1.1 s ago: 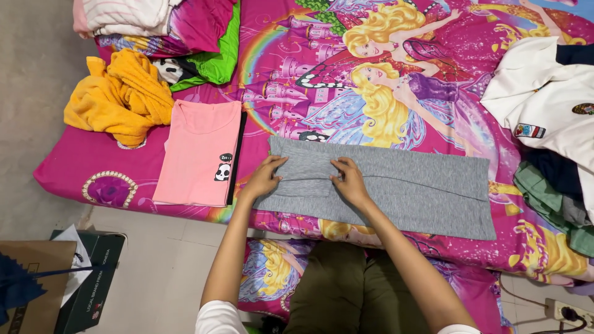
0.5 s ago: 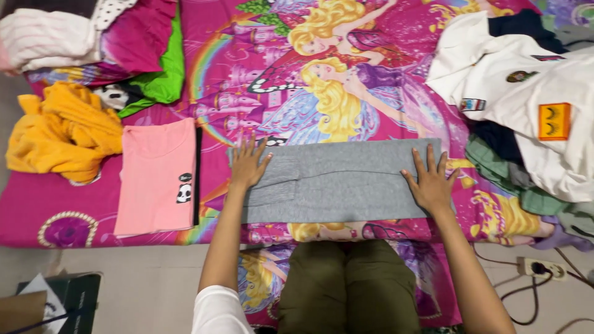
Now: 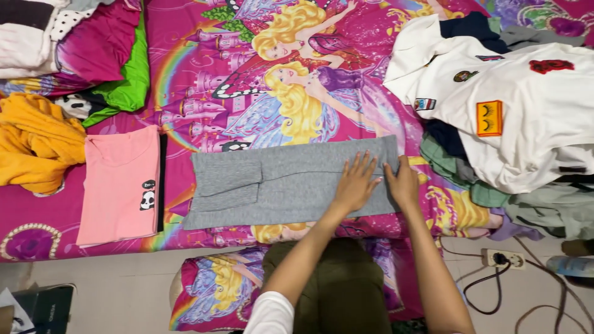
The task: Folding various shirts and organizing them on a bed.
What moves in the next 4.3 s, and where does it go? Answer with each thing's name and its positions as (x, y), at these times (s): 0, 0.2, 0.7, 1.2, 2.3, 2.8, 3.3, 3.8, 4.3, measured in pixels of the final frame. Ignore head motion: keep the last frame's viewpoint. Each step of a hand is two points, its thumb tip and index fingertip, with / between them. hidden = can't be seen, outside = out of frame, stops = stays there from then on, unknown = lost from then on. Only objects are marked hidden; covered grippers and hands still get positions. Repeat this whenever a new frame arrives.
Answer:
gray shirt: (297, 184) (298, 185) (312, 192) (290, 188) (294, 191) (292, 191) (312, 129) (321, 186) (324, 180)
left hand: (377, 180)/(373, 156) (393, 183)/(386, 159) (363, 157)/(375, 140) (230, 175)/(258, 161) (252, 158)/(243, 152) (328, 156)/(325, 147) (252, 128)/(255, 116) (275, 230)/(276, 221) (288, 224)/(287, 222)
right hand: (386, 165)/(398, 159) (394, 166)/(396, 161) (383, 158)/(383, 143) (257, 206)/(251, 181) (330, 169)/(334, 156) (338, 218)/(351, 199) (364, 175)/(362, 168) (367, 241)/(366, 230) (363, 229)/(367, 220)

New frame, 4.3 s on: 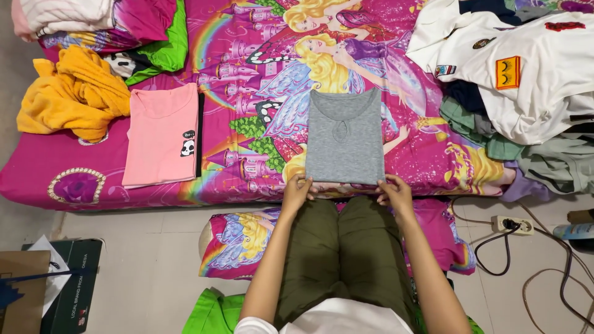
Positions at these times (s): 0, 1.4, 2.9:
gray shirt: (345, 138) (340, 158) (162, 127)
left hand: (311, 178)/(309, 179) (331, 203)/(327, 201) (157, 176)/(164, 177)
right hand: (381, 182)/(384, 176) (359, 134)/(362, 121) (158, 80)/(145, 61)

